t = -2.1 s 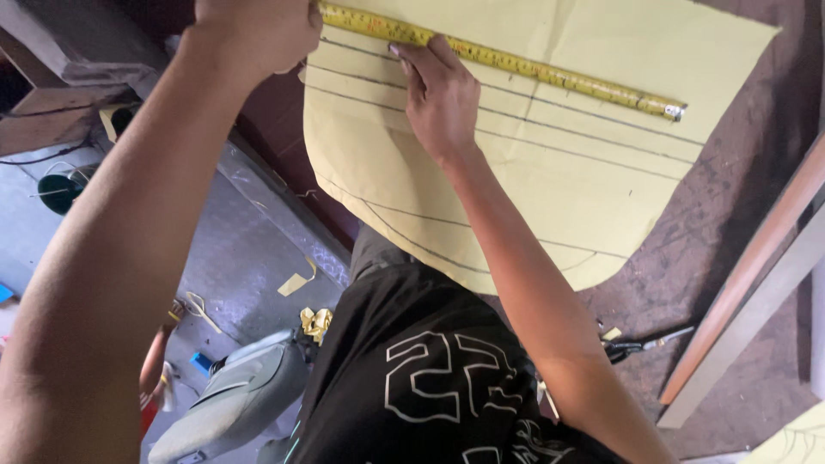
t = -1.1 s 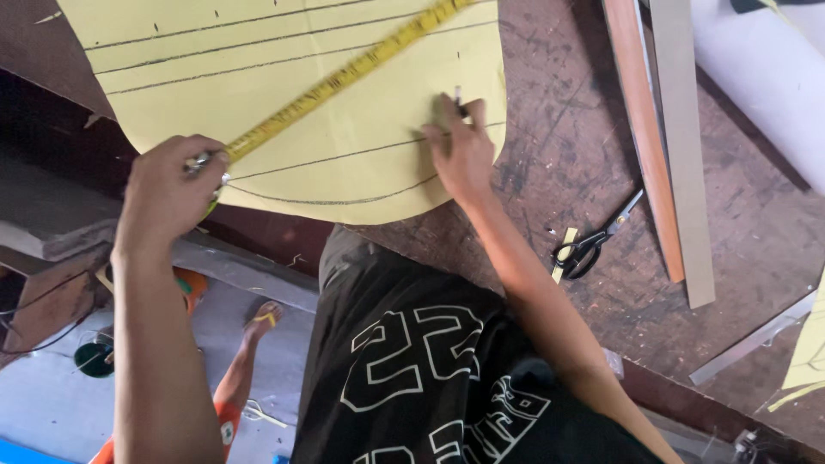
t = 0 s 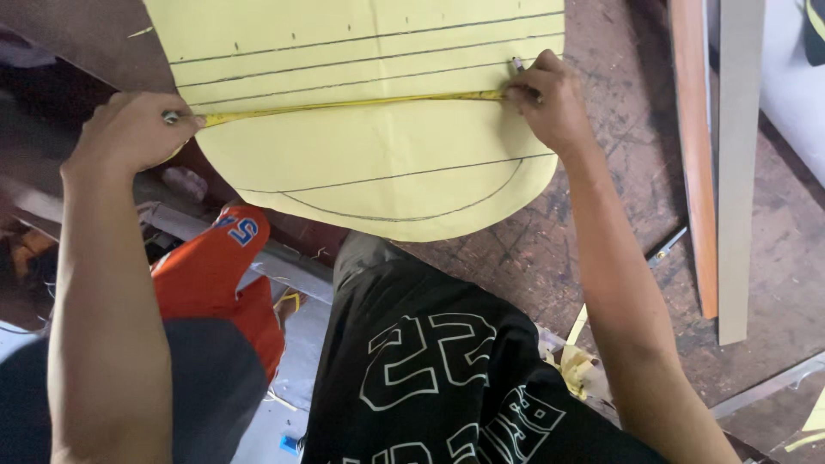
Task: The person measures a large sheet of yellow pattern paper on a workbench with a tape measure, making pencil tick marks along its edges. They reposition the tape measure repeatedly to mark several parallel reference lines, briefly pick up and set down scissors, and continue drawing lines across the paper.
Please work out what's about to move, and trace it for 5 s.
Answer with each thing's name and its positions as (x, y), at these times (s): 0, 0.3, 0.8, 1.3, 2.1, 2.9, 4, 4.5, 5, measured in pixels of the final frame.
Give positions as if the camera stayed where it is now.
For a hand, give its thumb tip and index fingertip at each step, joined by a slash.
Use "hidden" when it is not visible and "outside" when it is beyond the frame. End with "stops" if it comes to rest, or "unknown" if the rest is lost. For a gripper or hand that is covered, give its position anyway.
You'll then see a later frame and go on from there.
tape measure with yellow blade: (338, 104) (343, 100) (340, 95) (335, 97) (349, 92) (349, 96) (353, 106) (343, 96) (335, 103)
short black pencil: (521, 71) (526, 68) (578, 63) (572, 97) (548, 80) (524, 61) (601, 102) (541, 73) (591, 89)
left hand: (199, 126)/(185, 111) (197, 117)/(186, 103) (187, 109)/(180, 96) (199, 102)/(193, 105) unknown
right hand: (513, 90)/(513, 77) (511, 76)/(512, 63) (557, 56)/(553, 53) (559, 86)/(562, 76) (527, 81)/(532, 65) (509, 88)/(511, 59) (585, 90)/(587, 78) (514, 87)/(524, 58) (576, 79)/(575, 67)

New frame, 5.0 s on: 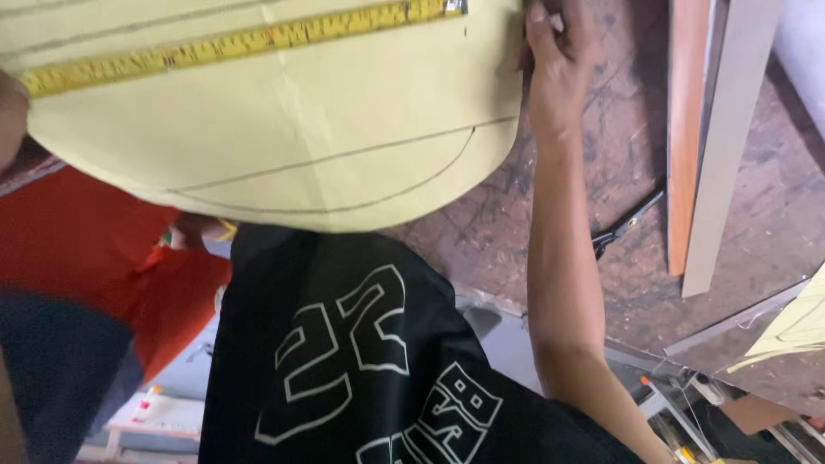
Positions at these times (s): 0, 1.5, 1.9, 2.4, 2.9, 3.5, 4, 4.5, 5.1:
short black pencil: (557, 23) (504, 42) (488, 48) (464, 53) (459, 55) (457, 51) (457, 47) (531, 13) (494, 1)
left hand: (41, 63)/(34, 59) (30, 63)/(20, 65) (24, 64)/(20, 71) (23, 65)/(13, 69) (12, 80)/(12, 77) (17, 84)/(8, 72) (17, 80)/outside (8, 75)/(2, 69) outside
right hand: (538, 9)/outside (485, 39)/(488, 28) (471, 51)/(473, 37) (447, 54)/(449, 41) (445, 58)/(448, 44) (443, 55)/(444, 38) (442, 49)/(443, 35) (520, 20)/outside (453, 32)/outside

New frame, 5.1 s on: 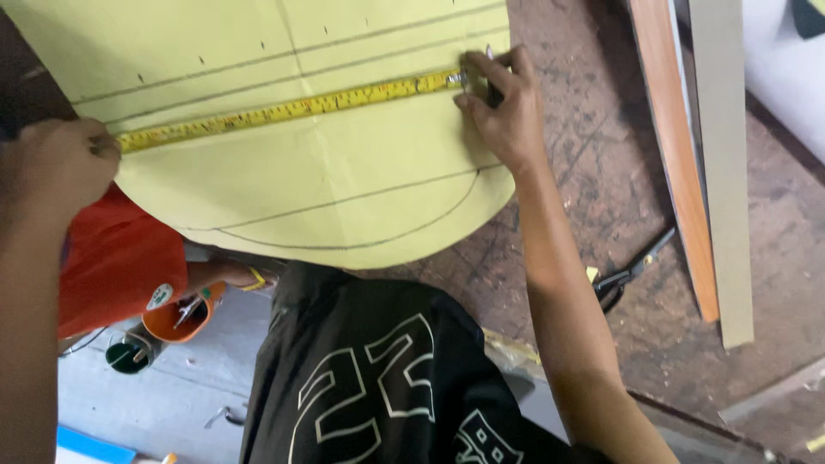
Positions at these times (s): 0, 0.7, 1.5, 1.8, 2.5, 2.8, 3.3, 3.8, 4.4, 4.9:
tape measure with yellow blade: (286, 111) (283, 115) (284, 116) (285, 116) (285, 115) (285, 114) (287, 115) (285, 116) (294, 112) (308, 110)
short black pencil: (492, 75) (506, 74) (447, 133) (450, 134) (430, 111) (428, 108) (428, 109) (429, 109) (432, 127) (386, 161)
left hand: (100, 146)/(97, 138) (112, 145)/(102, 145) (115, 149)/(102, 145) (116, 146)/(105, 143) (112, 153)/(101, 145) (113, 150)/(102, 147) (116, 147)/(104, 142) (126, 138)/(114, 137) (107, 150)/(100, 141) (114, 151)/(107, 140)
right hand: (460, 100)/(470, 53) (471, 101)/(484, 56) (441, 137)/(442, 120) (443, 139)/(443, 123) (424, 115)/(427, 100) (424, 114)/(422, 100) (426, 112)/(424, 102) (426, 111)/(426, 101) (423, 129)/(422, 121) (383, 160)/(382, 152)

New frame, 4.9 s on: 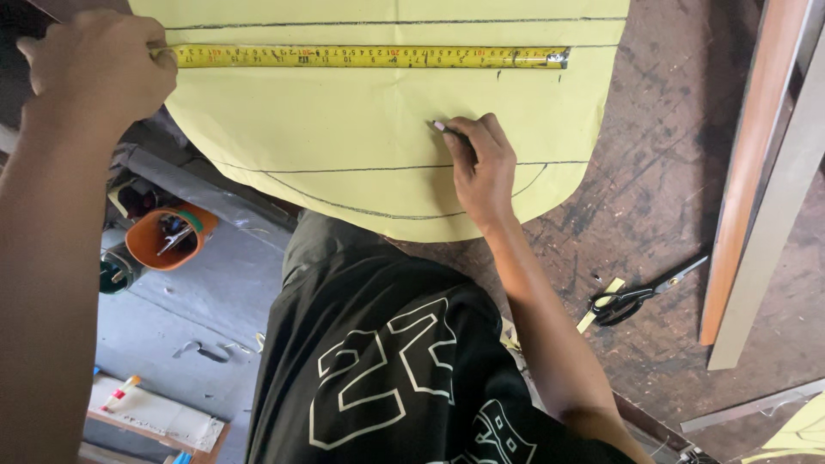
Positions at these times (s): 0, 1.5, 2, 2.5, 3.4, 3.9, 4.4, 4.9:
short black pencil: (452, 134) (456, 92) (411, 106) (394, 81) (390, 80) (329, 82) (330, 83) (291, 106)
left hand: (148, 59)/(140, 44) (153, 59)/(155, 53) (164, 52)/(156, 46) (166, 47)/(159, 46) (168, 47)/(167, 44) (173, 64)/(183, 58) (175, 57)/(180, 44) (179, 63)/(180, 48)
right hand: (449, 133)/(451, 124) (450, 92)/(450, 88) (411, 107)/(413, 100) (391, 80)/(391, 72) (384, 75)/(380, 70) (323, 80)/(320, 75) (325, 80)/(322, 77) (287, 105)/(286, 100)

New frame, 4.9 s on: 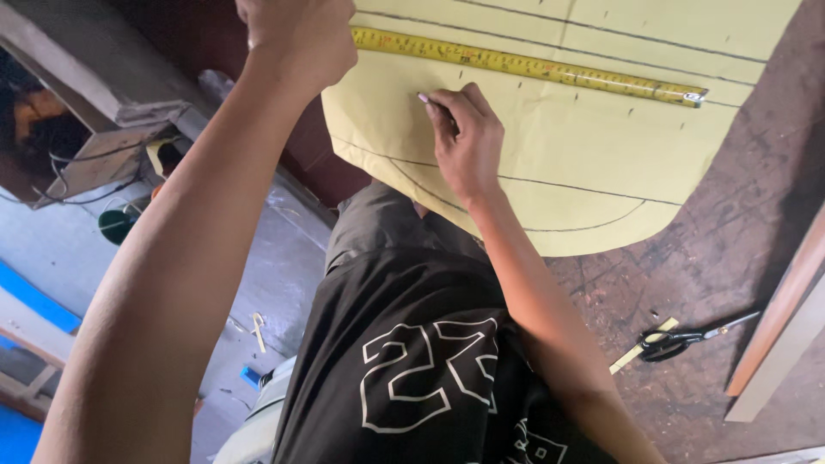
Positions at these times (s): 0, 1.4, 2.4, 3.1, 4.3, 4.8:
tape measure with yellow blade: (521, 66) (524, 63) outside outside stops
short black pencil: (436, 106) (423, 109) (622, 200) hidden hidden hidden
yellow pattern paper with drawn lines: (548, 90) (548, 90) (592, 68) (575, 80) (594, 69) (579, 78)
left hand: (328, 43)/(330, 30) (334, 48)/(337, 32) outside (511, 149)/(520, 83) (544, 168)/(561, 132) (556, 94)/(577, 35)
right hand: (432, 104)/(433, 99) (418, 105)/(416, 102) (574, 203)/(611, 178) (635, 253)/(672, 245) unknown

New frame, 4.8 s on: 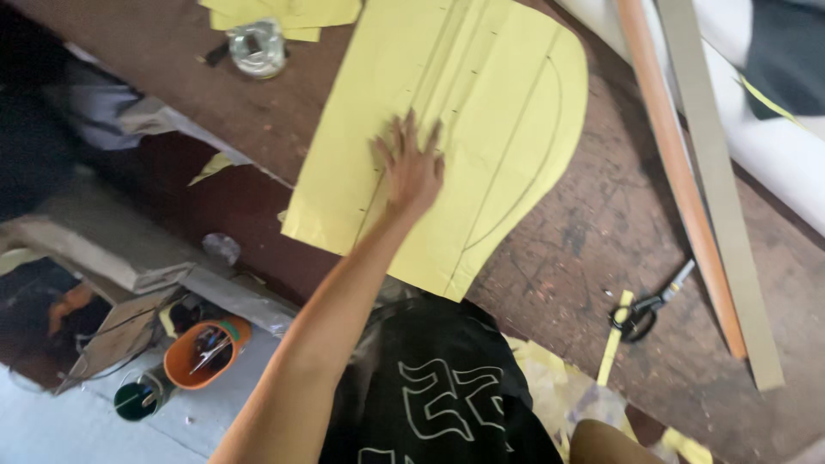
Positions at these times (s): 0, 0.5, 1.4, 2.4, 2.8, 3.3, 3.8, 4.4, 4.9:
yellow pattern paper with drawn lines: (441, 135) (401, 152) (423, 174) (422, 168) (416, 173) (424, 175) stops
black-handled scissors: (651, 304) (651, 304) (651, 304) (643, 324) (660, 356) (590, 232) (573, 162) (573, 149) (572, 144)
left hand: (444, 155)/(438, 117) (397, 221)/(435, 182) (510, 138)/(517, 116) (534, 113)/(532, 84) (539, 114)/(532, 83) (539, 112)/(535, 85) stops

